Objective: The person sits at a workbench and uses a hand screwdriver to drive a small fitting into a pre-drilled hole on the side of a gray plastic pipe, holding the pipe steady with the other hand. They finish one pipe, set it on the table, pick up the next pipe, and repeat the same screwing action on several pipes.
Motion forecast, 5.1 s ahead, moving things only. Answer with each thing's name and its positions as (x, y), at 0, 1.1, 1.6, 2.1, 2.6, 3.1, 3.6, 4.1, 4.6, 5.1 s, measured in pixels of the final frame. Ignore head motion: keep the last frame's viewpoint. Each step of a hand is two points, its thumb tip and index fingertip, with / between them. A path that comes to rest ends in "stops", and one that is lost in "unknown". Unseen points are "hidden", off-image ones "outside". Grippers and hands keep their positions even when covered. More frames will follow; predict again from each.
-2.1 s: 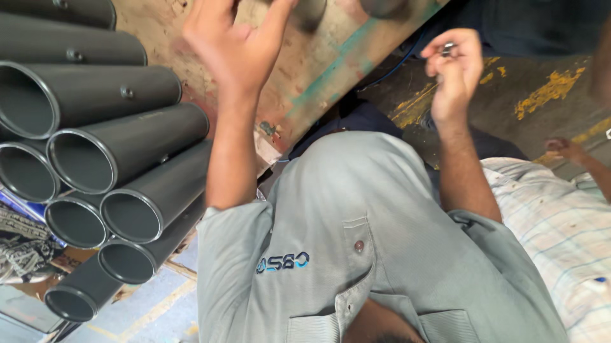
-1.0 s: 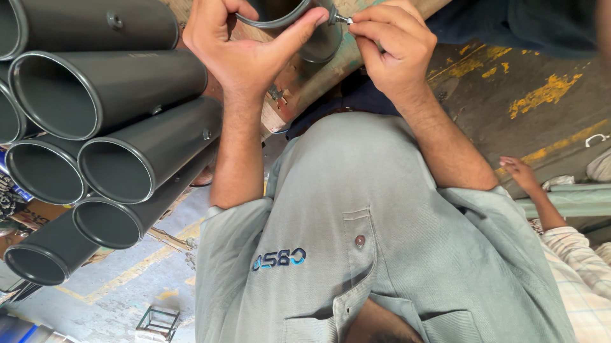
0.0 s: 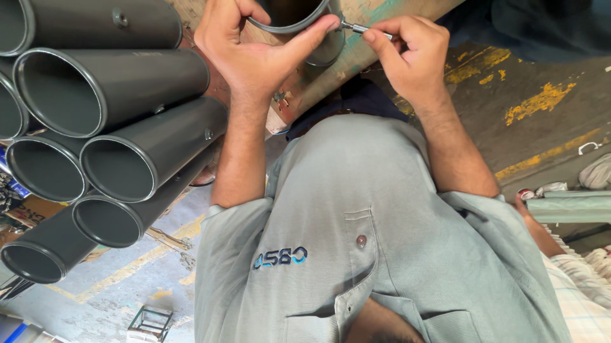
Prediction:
small metal screwdriver-like tool: (368, 31) (369, 28) (371, 25) (374, 26) (369, 29) (365, 26) (375, 31) (367, 27) (375, 31) (398, 9)
gray pipe with side fitting: (307, 23) (308, 19) (310, 15) (309, 17) (307, 19) (306, 18) (307, 19) (306, 19) (308, 21) (325, 33)
left hand: (327, 15)/(262, 27) (331, 12)/(263, 23) (333, 7)/(264, 18) (332, 7)/(266, 17) (329, 12)/(261, 21) (327, 11)/(259, 18) (328, 12)/(260, 20) (327, 11)/(260, 20) (332, 45)/outside (293, 21)/outside
right hand: (368, 30)/(376, 32) (382, 27)/(385, 34) (379, 22)/(385, 37) (376, 31)/(379, 23) (368, 38)/(372, 21) (370, 33)/(373, 24) (368, 36)/(378, 21) (372, 22)/(374, 40) (369, 30)/(375, 32) (378, 124)/(426, 29)

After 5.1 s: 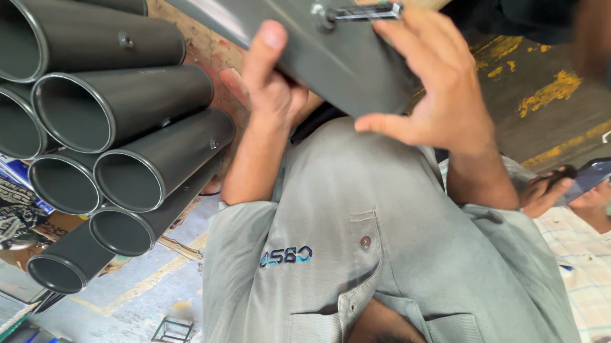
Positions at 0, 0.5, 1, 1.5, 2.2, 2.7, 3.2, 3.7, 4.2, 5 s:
small metal screwdriver-like tool: (365, 13) (349, 15) (333, 17) (416, 36) (450, 160) (496, 167) (541, 187) (520, 192) (527, 184) (526, 183)
gray pipe with side fitting: (310, 40) (337, 84) (336, 90) (334, 79) (382, 168) (462, 188) (485, 195) (478, 196) (481, 189) (481, 188)
left hand: (272, 32)/(285, 7) (243, 57)/(289, 33) (265, 101)/(288, 57) (335, 134)/(336, 85) (372, 192)/(387, 137) (425, 207)/(438, 167) (455, 214)/(457, 181) (461, 215)/(461, 183) (467, 208)/(466, 179) (465, 209)/(464, 180)
right hand: (359, 122)/(392, 30) (403, 186)/(421, 71) (448, 184)/(438, 73) (440, 136)/(457, 87) (426, 195)/(437, 186) (502, 224)/(525, 220) (528, 230)/(538, 222) (517, 224)/(525, 215) (508, 220)/(522, 207) (506, 220)/(520, 206)

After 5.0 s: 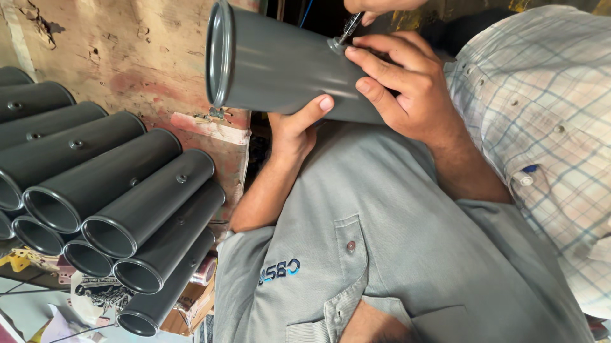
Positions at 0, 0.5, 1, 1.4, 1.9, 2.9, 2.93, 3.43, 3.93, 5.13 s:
small metal screwdriver-like tool: (352, 25) (351, 27) (362, 28) (351, 42) hidden hidden hidden hidden hidden (365, 82)
gray pipe with side fitting: (310, 70) (308, 68) (308, 70) (307, 71) (307, 70) (300, 69) (300, 68) (282, 80) hidden hidden
left hand: (327, 102)/(315, 72) (327, 107)/(314, 74) (331, 110)/(317, 73) (328, 111)/(314, 71) (328, 111)/(313, 71) (320, 109)/(306, 68) (319, 110)/(306, 67) (318, 112)/(287, 63) (235, 57)/(141, 18) (182, 65)/(140, 65)
right hand: (355, 82)/(353, 56) (354, 85)/(356, 51) (356, 86)/(366, 49) (355, 87)/(363, 49) (354, 88)/(362, 55) (340, 86)/(349, 45) (340, 86)/(348, 42) (320, 106)/(315, 37) outside (350, 87)/(351, 67)

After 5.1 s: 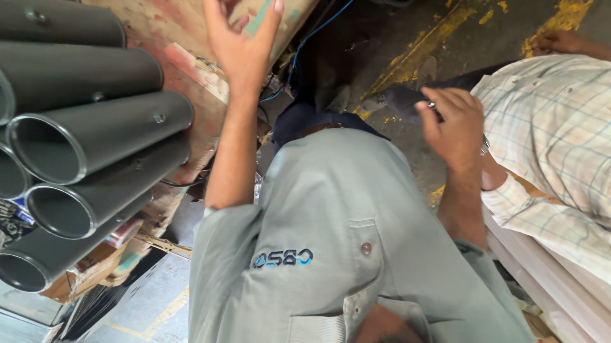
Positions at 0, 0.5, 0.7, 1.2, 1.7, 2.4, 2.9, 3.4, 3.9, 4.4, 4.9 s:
small metal screwdriver-like tool: (432, 107) (420, 88) (385, 87) outside outside outside outside outside stops
right hand: (417, 104)/(425, 88) (403, 82)/(403, 72) (373, 88)/(369, 81) outside outside outside outside outside outside stops

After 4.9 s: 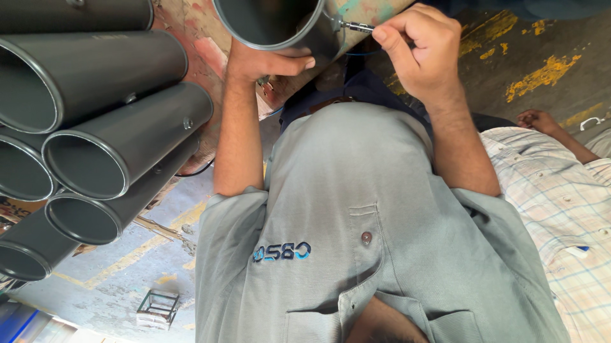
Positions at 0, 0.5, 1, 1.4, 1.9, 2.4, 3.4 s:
small metal screwdriver-like tool: (367, 28) (366, 27) (366, 29) (365, 32) (349, 44) (367, 55) (361, 60)
left hand: (307, 61)/(298, 34) (308, 58)/(295, 44) (307, 62)/(298, 36) (308, 67)/(300, 35) (309, 71)/outside (310, 79)/outside (306, 82)/outside
right hand: (377, 29)/(386, 35) (375, 34)/(384, 29) (380, 22)/(383, 50) (383, 21)/(377, 49) (352, 51)/(356, 39) (347, 53)/(350, 42) (341, 57)/(342, 45)

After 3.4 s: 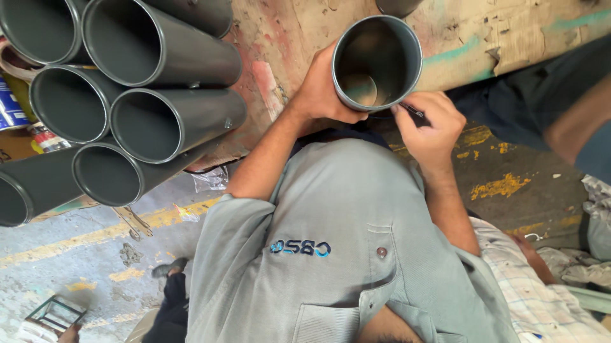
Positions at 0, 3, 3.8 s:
small metal screwdriver-like tool: (414, 111) (388, 153) (367, 89)
gray pipe with side fitting: hidden outside (291, 64)
left hand: (366, 114)/(373, 39) outside (306, 67)/outside
right hand: (399, 105)/(404, 96) (371, 141)/(382, 131) (363, 93)/(369, 82)

